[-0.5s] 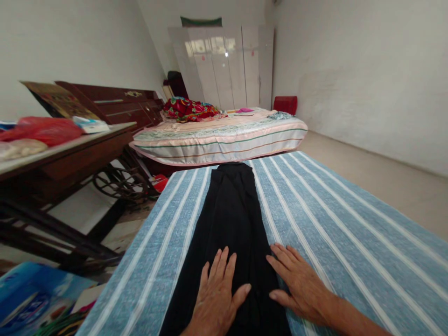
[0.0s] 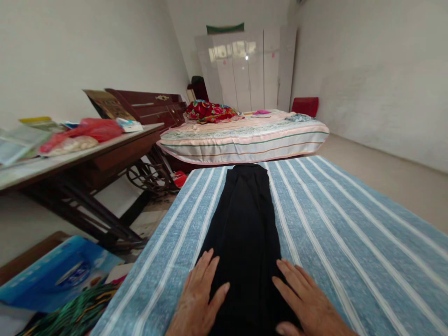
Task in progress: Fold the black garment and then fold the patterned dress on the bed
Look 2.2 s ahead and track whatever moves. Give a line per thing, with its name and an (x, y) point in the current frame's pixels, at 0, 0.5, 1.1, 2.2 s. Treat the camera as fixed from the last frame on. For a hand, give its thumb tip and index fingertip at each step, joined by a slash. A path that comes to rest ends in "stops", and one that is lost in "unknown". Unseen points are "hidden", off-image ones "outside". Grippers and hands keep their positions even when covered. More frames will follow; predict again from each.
black garment: (246, 235) (246, 235) (243, 240) (245, 249)
left hand: (221, 285)/(218, 260) (182, 307)/(178, 295) outside/(192, 327) (191, 329)/(192, 323)

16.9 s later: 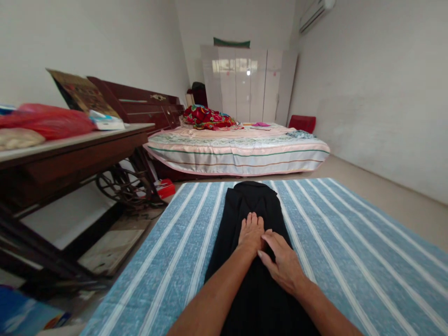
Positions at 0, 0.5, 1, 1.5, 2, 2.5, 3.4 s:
left hand: (269, 227)/(260, 217) (269, 226)/(260, 217) (269, 226)/(260, 217) (269, 227)/(260, 217) (270, 227)/(260, 217) (261, 216)/(258, 209) (266, 213)/(265, 206)

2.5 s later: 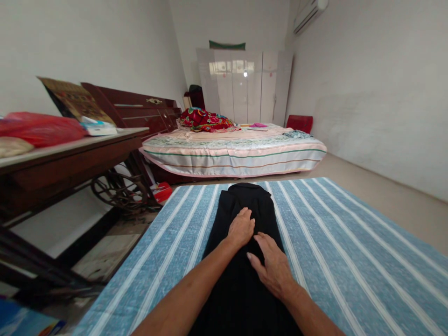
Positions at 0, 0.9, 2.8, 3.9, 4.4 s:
black garment: (244, 259) (244, 259) (254, 230) stops
left hand: (253, 219)/(251, 212) (259, 216)/(258, 209) (268, 193)/(264, 191) (271, 190)/(268, 188) (261, 194)/(261, 192)

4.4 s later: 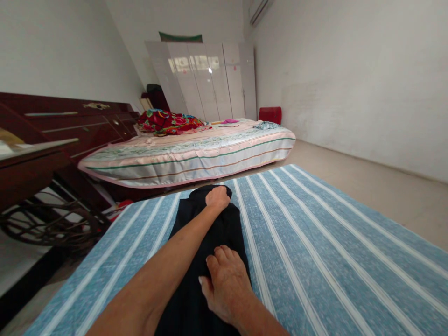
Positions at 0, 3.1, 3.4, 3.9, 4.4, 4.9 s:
black garment: (211, 245) (216, 242) (218, 241) (219, 240) (202, 258) (202, 258)
left hand: (225, 198)/(226, 196) (239, 186)/(236, 185) (240, 188)/(238, 186) (236, 193)/(243, 187) (230, 204)/(232, 203) (230, 211)/(236, 206)

